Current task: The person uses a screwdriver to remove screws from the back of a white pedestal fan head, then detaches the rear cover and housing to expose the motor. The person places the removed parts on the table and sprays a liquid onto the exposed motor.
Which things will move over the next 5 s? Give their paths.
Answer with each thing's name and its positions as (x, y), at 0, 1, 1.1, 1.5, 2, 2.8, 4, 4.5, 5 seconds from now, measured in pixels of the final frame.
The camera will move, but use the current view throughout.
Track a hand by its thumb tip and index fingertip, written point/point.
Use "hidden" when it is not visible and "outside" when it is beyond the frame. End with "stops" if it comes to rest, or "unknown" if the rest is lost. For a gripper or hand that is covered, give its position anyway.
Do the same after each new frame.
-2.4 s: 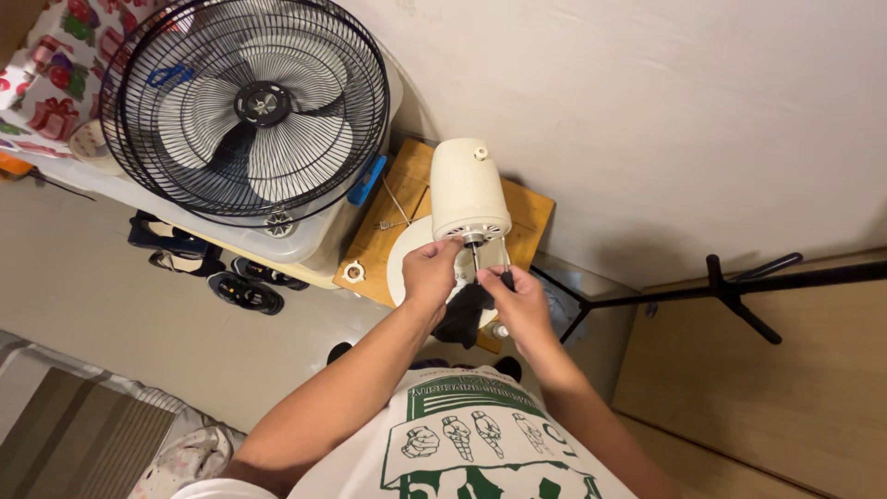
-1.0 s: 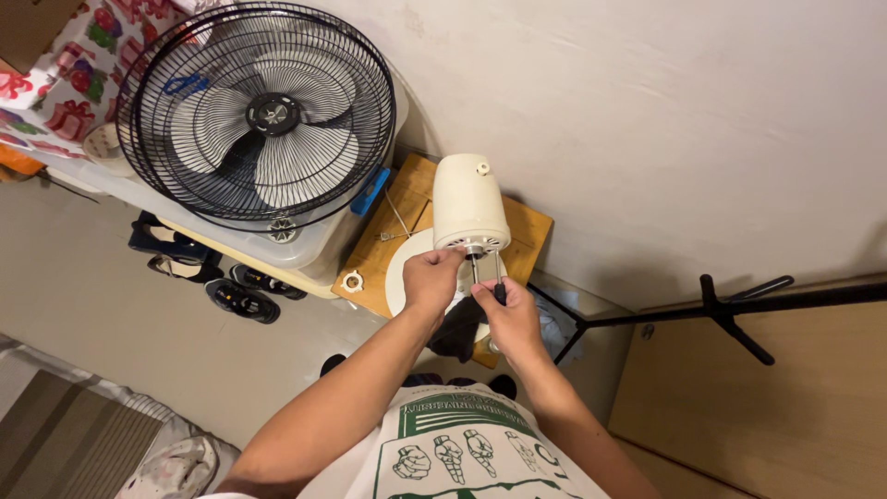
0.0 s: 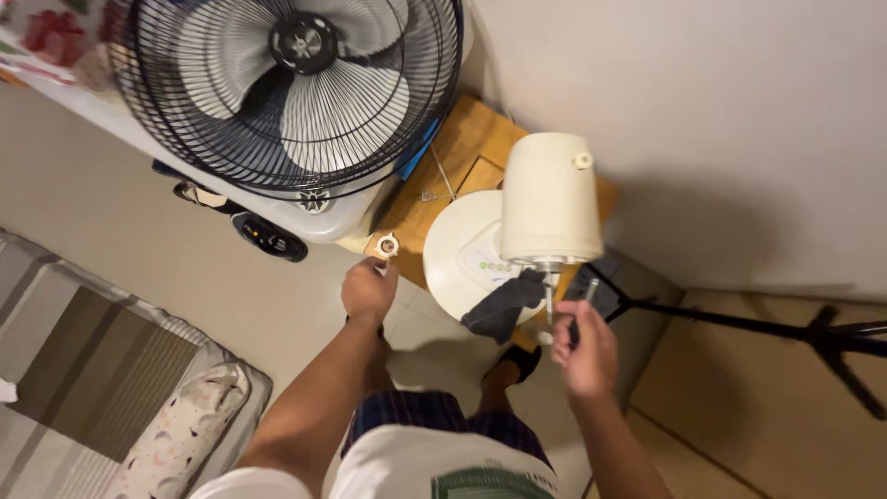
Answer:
black-handled screwdriver: (578, 323) (528, 324) (527, 325) (531, 324) (540, 317) (538, 314) (535, 315) (542, 307) (538, 315)
left hand: (390, 265)/(382, 267) (446, 231)/(428, 227) (484, 210)/(445, 177) (604, 222)/(540, 107) (606, 210)/(546, 106) (604, 207)/(545, 104) (607, 210)/(545, 109) (604, 216)/(546, 112) (604, 220)/(546, 112)
right hand: (583, 307)/(559, 310) (532, 326)/(518, 313) (532, 325)/(514, 318) (538, 333)/(517, 321) (548, 321)/(524, 312) (549, 318)/(522, 312) (544, 316)/(518, 311) (547, 307)/(528, 312) (544, 314)/(519, 304)

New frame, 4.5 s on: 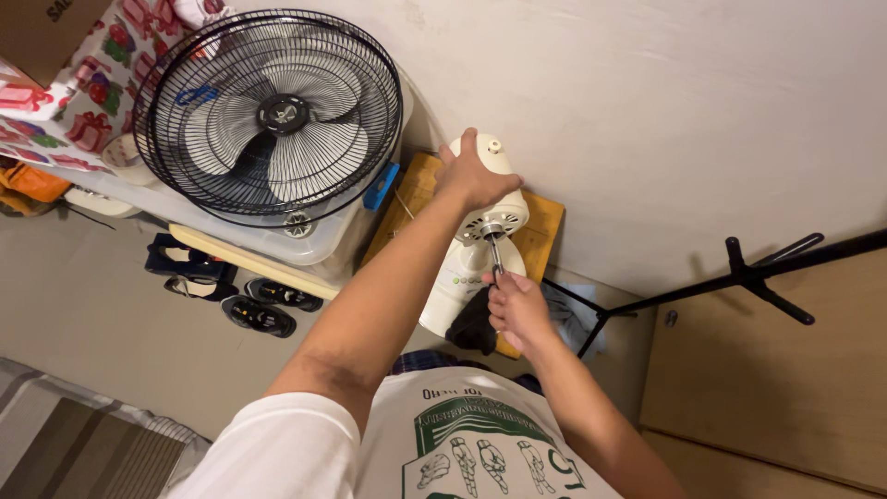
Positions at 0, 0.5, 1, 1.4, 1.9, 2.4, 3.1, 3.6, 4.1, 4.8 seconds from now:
white pedestal fan body: (489, 207) (490, 208) (489, 208) (489, 208) (483, 207) (484, 206) (477, 189) stops
left hand: (517, 184)/(465, 127) (517, 186)/(465, 127) (522, 183)/(469, 125) (522, 180)/(467, 125) (517, 183)/(463, 127) (512, 183)/(461, 127) (474, 259)/(481, 266) (487, 255)/(496, 260) (489, 253)/(491, 262) (487, 251)/(487, 261)

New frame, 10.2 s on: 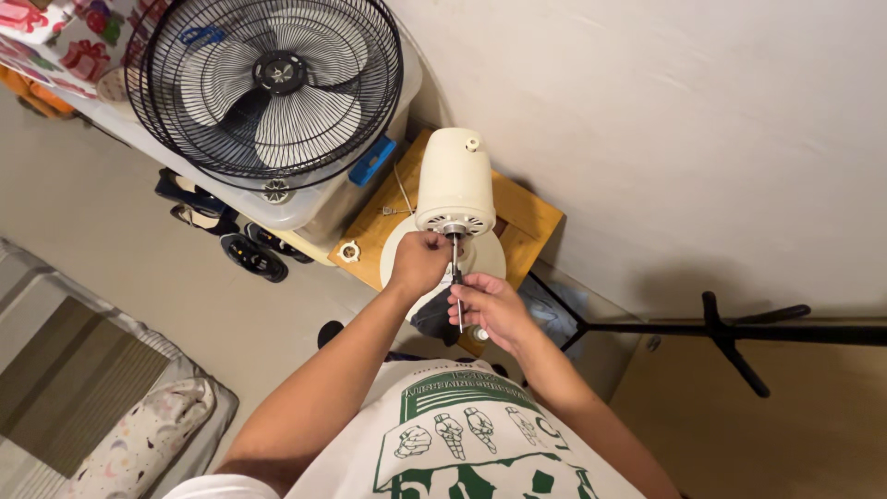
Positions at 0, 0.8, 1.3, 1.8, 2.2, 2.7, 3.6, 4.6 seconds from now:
black-handled screwdriver: (457, 284) (456, 287) (456, 287) (459, 285) (460, 285) (461, 287) (465, 293) (470, 301)

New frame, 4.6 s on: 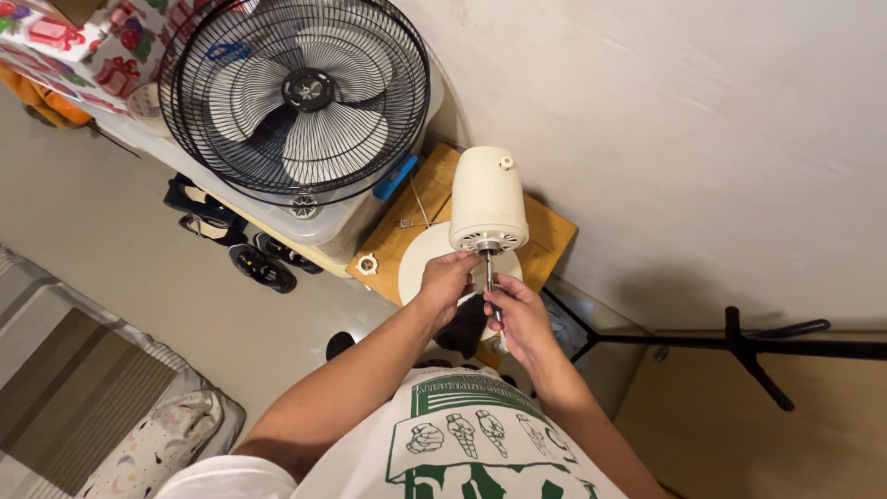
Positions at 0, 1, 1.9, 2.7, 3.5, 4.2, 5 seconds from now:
black-handled screwdriver: (496, 308) (494, 286) (489, 307) (482, 314) (518, 315) (552, 254) (545, 253)
left hand: (479, 256)/(481, 258) (480, 258)/(476, 264) (434, 273)/(437, 281) (379, 261)/(375, 265) (416, 268)/(410, 260) (481, 237)/(462, 238) (479, 212)/(461, 239)
right hand: (492, 291)/(486, 279) (491, 286)/(490, 276) (475, 306)/(473, 301) (476, 309)/(473, 309) (513, 297)/(509, 295) (533, 243)/(537, 241) (524, 243)/(535, 236)

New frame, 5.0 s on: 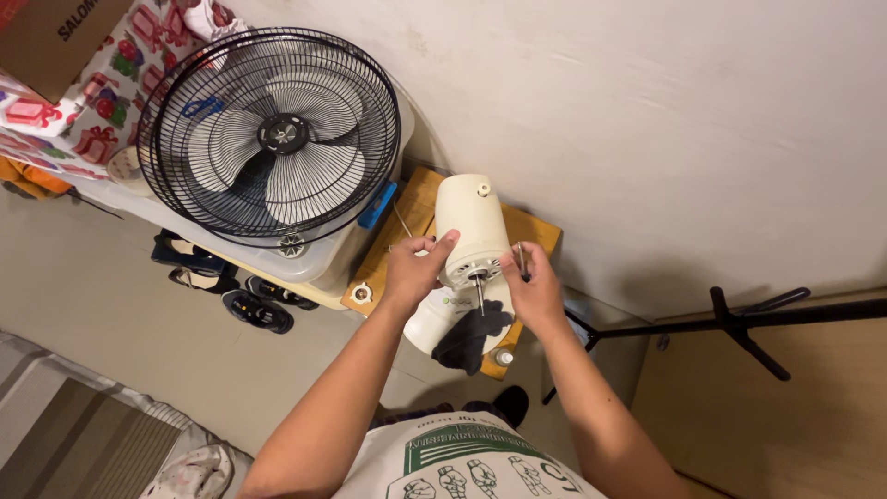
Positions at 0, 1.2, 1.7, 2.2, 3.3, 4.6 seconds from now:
black-handled screwdriver: (524, 266) (532, 319) (577, 337) (602, 332) (527, 269) (549, 246)
round white vented motor cover: (477, 269) (482, 314) (519, 330) (554, 314) (527, 258) (537, 248)
black cloth: (470, 337) (470, 337) (470, 337) (470, 337) (470, 337) (514, 246)
left hand: (453, 234)/(440, 262) (432, 256)/(432, 268) (438, 307)/(430, 300) (452, 312)/(453, 305) (459, 292)/(472, 296) (472, 256)/(478, 273)
right hand: (502, 258)/(513, 250) (505, 330)/(518, 323) (555, 339)/(560, 328) (602, 322)/(597, 310) (521, 275)/(525, 270) (528, 241)/(533, 244)

